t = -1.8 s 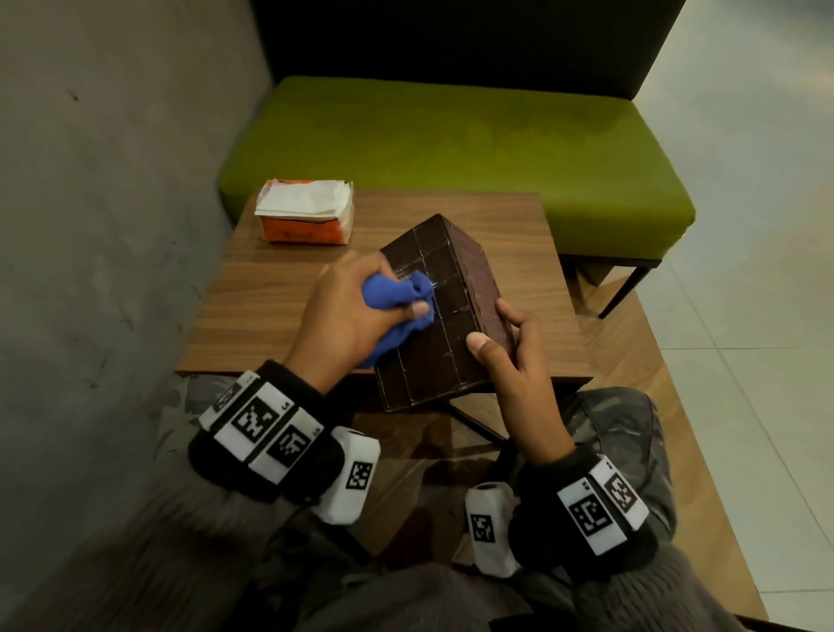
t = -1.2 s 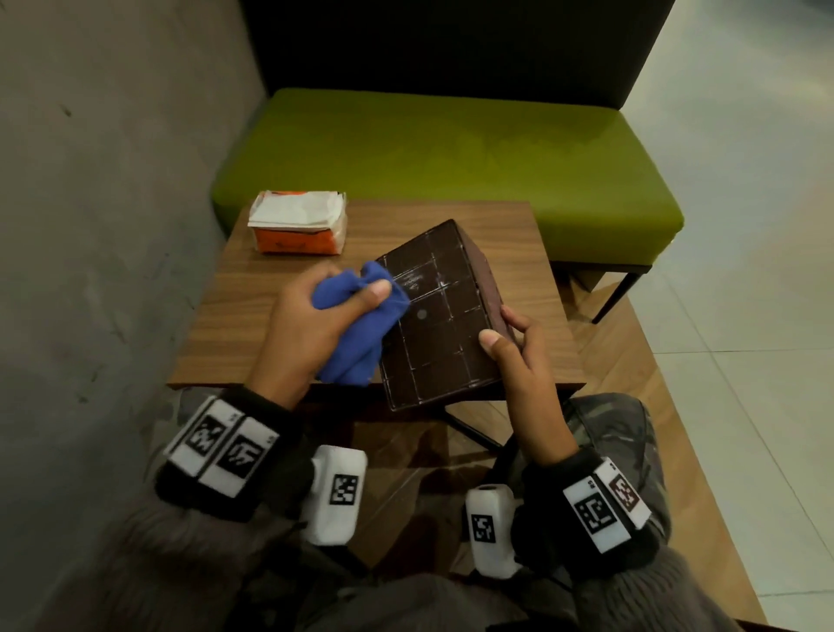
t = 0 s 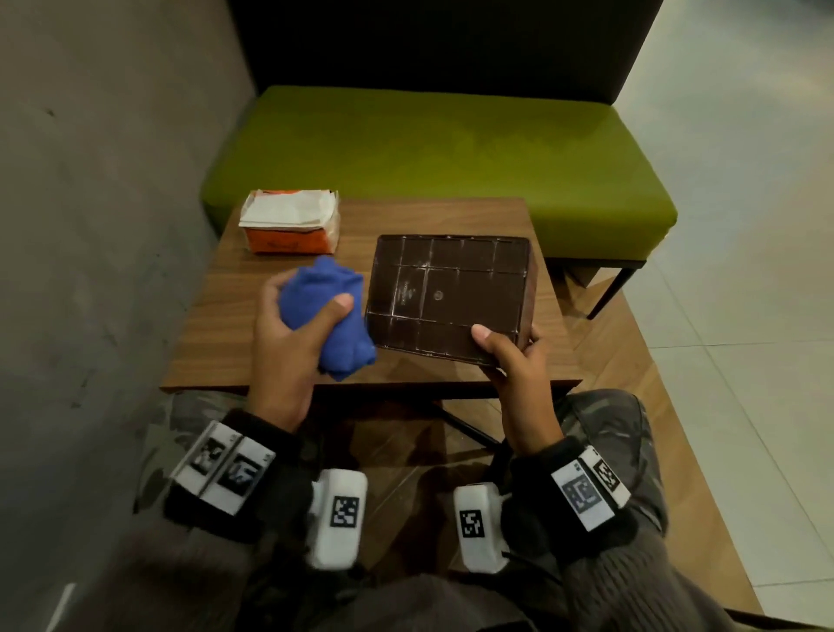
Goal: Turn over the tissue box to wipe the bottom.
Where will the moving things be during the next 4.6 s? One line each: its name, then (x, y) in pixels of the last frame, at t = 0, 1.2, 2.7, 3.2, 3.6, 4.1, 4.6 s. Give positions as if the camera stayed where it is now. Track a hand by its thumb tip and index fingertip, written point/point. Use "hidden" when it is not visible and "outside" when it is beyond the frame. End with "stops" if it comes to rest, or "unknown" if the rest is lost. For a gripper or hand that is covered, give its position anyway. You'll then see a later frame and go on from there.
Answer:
dark brown tissue box: (453, 298) (446, 296) (452, 292) (452, 295) (451, 297) (446, 321) (450, 317)
dark brown box bottom panel: (448, 297) (429, 296) (434, 293) (434, 296) (435, 299) (437, 323) (446, 317)
blue cloth: (328, 315) (360, 353) (381, 344) (390, 355) (366, 348) (375, 369) (374, 356)
left hand: (354, 297)/(313, 271) (386, 321)/(370, 330) (403, 341)/(399, 333) (414, 365)/(414, 350) (388, 342)/(386, 334) (396, 368)/(391, 359) (399, 356)/(396, 345)
right hand: (472, 332)/(504, 313) (465, 325)/(513, 305) (460, 319)/(520, 303) (466, 321)/(524, 296) (475, 330)/(525, 301) (481, 349)/(513, 319) (496, 348)/(518, 316)

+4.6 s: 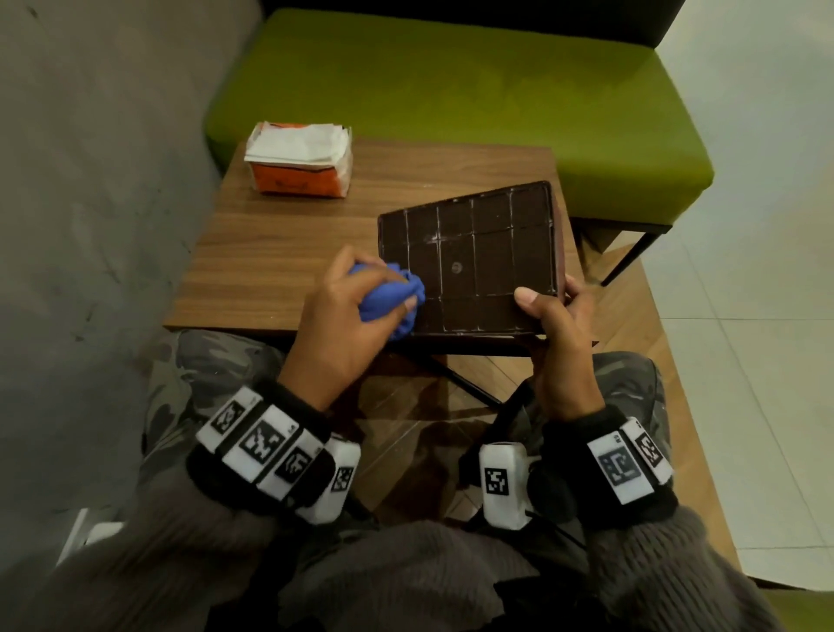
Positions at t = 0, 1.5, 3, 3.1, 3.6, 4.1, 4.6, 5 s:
dark brown tissue box: (472, 262) (460, 285) (497, 254) (493, 252) (478, 266) (486, 257) (501, 249) (472, 266)
dark brown box bottom panel: (468, 262) (460, 285) (486, 253) (480, 251) (461, 266) (459, 262) (494, 244) (438, 274)
blue cloth: (388, 298) (323, 350) (444, 300) (417, 264) (416, 238) (442, 263) (418, 282) (374, 209)
left hand: (415, 300)/(413, 289) (332, 284)/(375, 279) (448, 328)/(460, 296) (426, 289)/(430, 257) (436, 255)/(426, 230) (451, 293)/(459, 253) (426, 315)/(431, 273) (390, 177)/(372, 166)
right hand: (522, 295)/(543, 266) (535, 270)/(506, 253) (494, 285)/(522, 270) (487, 286)/(521, 268) (461, 291)/(503, 272) (469, 297)/(508, 263) (485, 274)/(495, 287) (443, 325)/(512, 260)

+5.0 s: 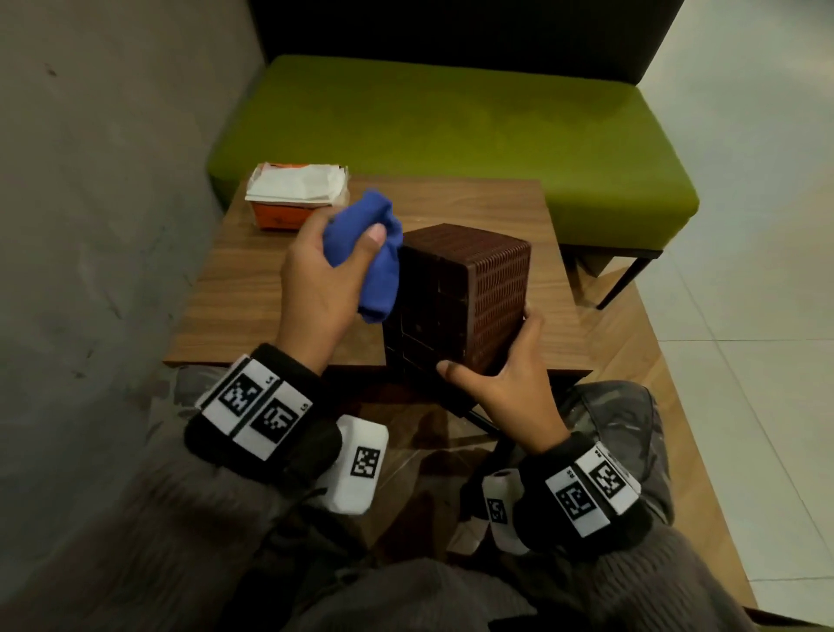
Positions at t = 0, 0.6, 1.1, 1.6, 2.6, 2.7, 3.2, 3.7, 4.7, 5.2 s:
dark brown tissue box: (460, 308) (469, 284) (471, 281) (496, 304) (508, 283) stops
dark brown box bottom panel: (427, 317) (448, 284) (461, 275) (496, 281) (505, 273) stops
blue cloth: (366, 253) (424, 312) (361, 291) (332, 328) (351, 318) (352, 317) (352, 304) (368, 307) (349, 295) (330, 262)
left hand: (381, 224)/(364, 212) (423, 357)/(435, 307) (365, 322)/(375, 286) (329, 296)/(308, 288) (349, 294)/(348, 281) (351, 290)/(344, 275) (357, 245)/(373, 251) (343, 251)/(359, 268) (279, 220)/(330, 260) (275, 244)/(295, 199)
right hand: (435, 362)/(502, 296) (450, 330)/(496, 303) (464, 308)/(492, 311) (496, 290)/(493, 320) (361, 289)/(371, 289) (364, 283)/(370, 284) (365, 276)/(391, 224) (387, 247)/(373, 241) (363, 247)/(351, 206) (325, 239)/(322, 211)

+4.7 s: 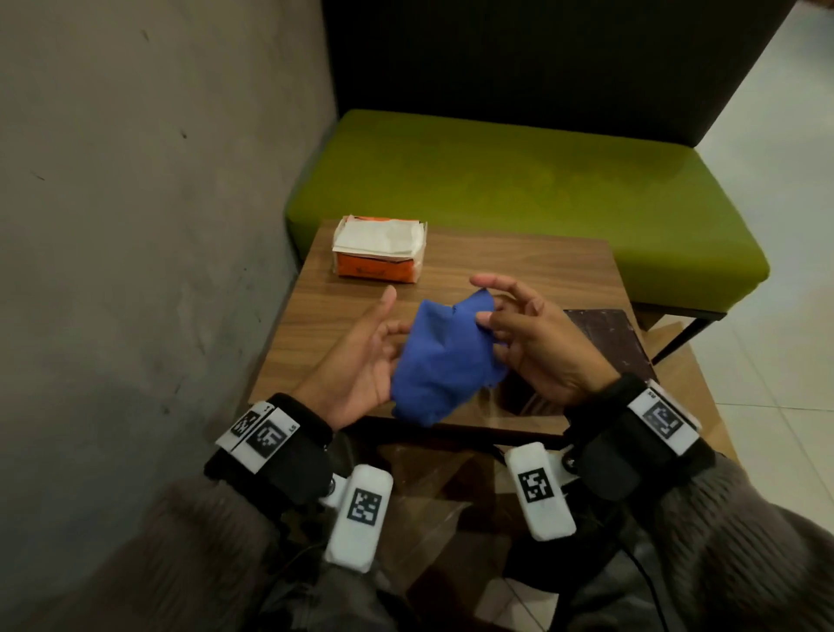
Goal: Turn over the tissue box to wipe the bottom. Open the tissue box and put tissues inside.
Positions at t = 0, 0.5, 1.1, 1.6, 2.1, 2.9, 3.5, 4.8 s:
dark brown tissue box: (603, 349) (603, 349) (603, 349) (603, 349) (603, 349) (545, 366) (519, 375) (540, 359)
dark brown box bottom panel: (607, 343) (607, 343) (607, 343) (607, 343) (607, 343) (540, 356) (514, 360) (493, 261)
blue cloth: (446, 357) (425, 322) (353, 261) (360, 363) (382, 352) (357, 345) stops
left hand: (405, 292)/(437, 326) (389, 308)/(411, 267) (344, 254)/(351, 204) (347, 389)/(337, 371) (391, 335)/(388, 303) (513, 405)/(519, 309) (471, 405)/(486, 313) (451, 251)/(441, 262)
right hand: (476, 318)/(469, 280) (440, 309)/(439, 282) (366, 229)/(365, 204) (377, 365)/(376, 359) (431, 325)/(425, 296) (563, 413)/(556, 324) (548, 412)/(526, 332) (565, 377)/(579, 331)

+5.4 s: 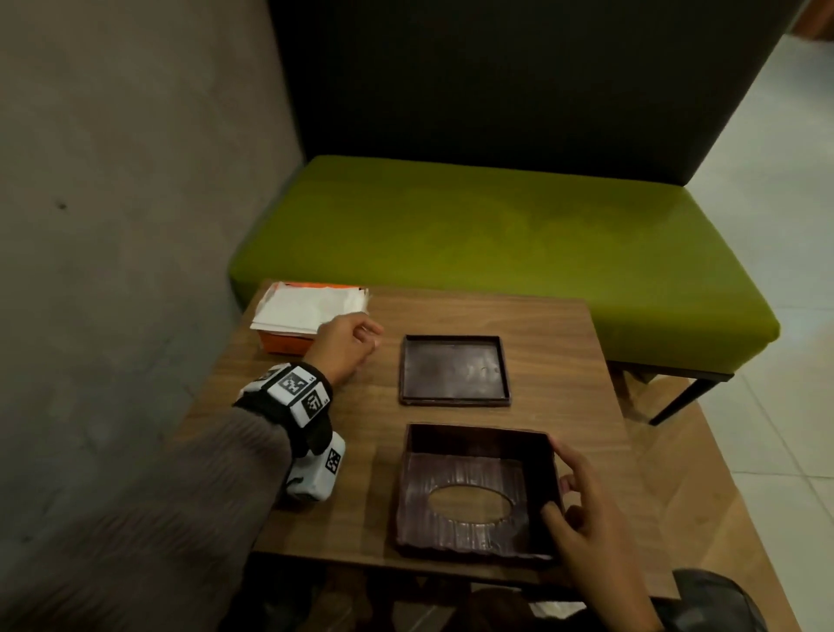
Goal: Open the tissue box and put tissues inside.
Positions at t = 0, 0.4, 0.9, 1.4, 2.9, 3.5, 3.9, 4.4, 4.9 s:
stack of white tissues: (306, 308) (326, 313) (326, 314) (327, 311) (435, 537) (420, 579) (424, 602) (421, 592) (444, 499)
left hand: (371, 340)/(380, 331) (319, 325)/(326, 315) (328, 347)/(327, 324) (325, 331)/(325, 317) (373, 476)/(399, 500) (397, 521)/(397, 490) (414, 556)/(430, 502) (434, 598)/(436, 495) (352, 487)/(411, 476)
right hand: (536, 492)/(545, 436) (529, 486)/(538, 430) (532, 486)/(538, 426) (523, 482)/(533, 420) (435, 503)/(442, 477) (431, 533)/(449, 500) (438, 538)/(411, 507) (453, 536)/(446, 503) (473, 504)/(487, 460)

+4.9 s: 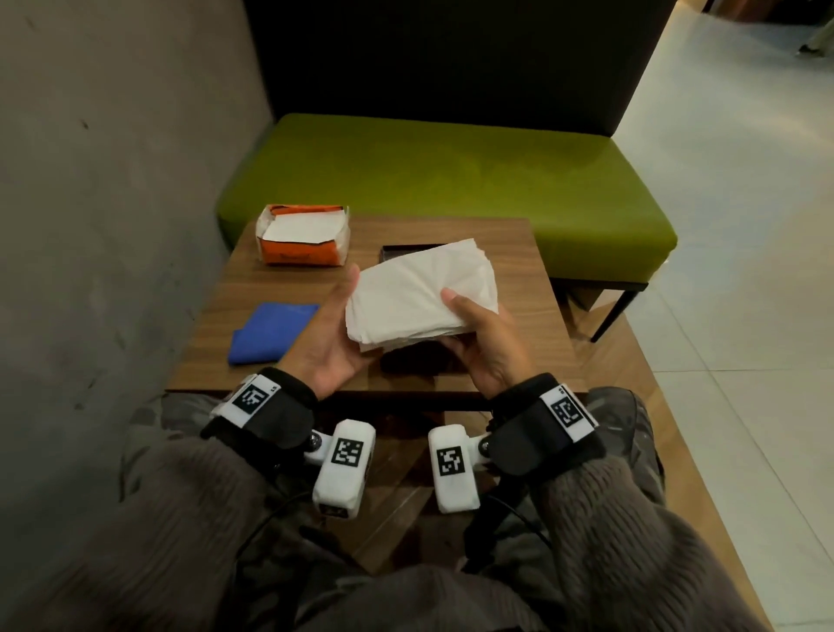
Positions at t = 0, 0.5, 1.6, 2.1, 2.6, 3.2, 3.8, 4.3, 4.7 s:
stack of white tissues: (421, 295) (422, 312) (442, 285) (436, 316) (428, 318) (428, 318) (428, 318) (428, 318) hidden
stack of white tissues: (304, 227) (304, 227) (304, 227) (304, 227) (304, 227) (317, 227) (318, 218) (318, 229) (427, 320)
left hand: (361, 271)/(398, 282) (379, 291)/(374, 275) (400, 269)/(397, 244) (408, 297)/(413, 282) (313, 218)/(320, 220) (317, 246)/(317, 235) (307, 212)/(300, 205) (300, 212)/(307, 213) (401, 277)/(430, 288)
right hand: (440, 294)/(449, 282) (481, 269)/(442, 285) (469, 281)/(483, 270) (464, 312)/(479, 303) (427, 324)/(435, 310) (425, 327)/(440, 313) (425, 327)/(441, 313) (427, 305)/(435, 291) (429, 289)/(415, 298)

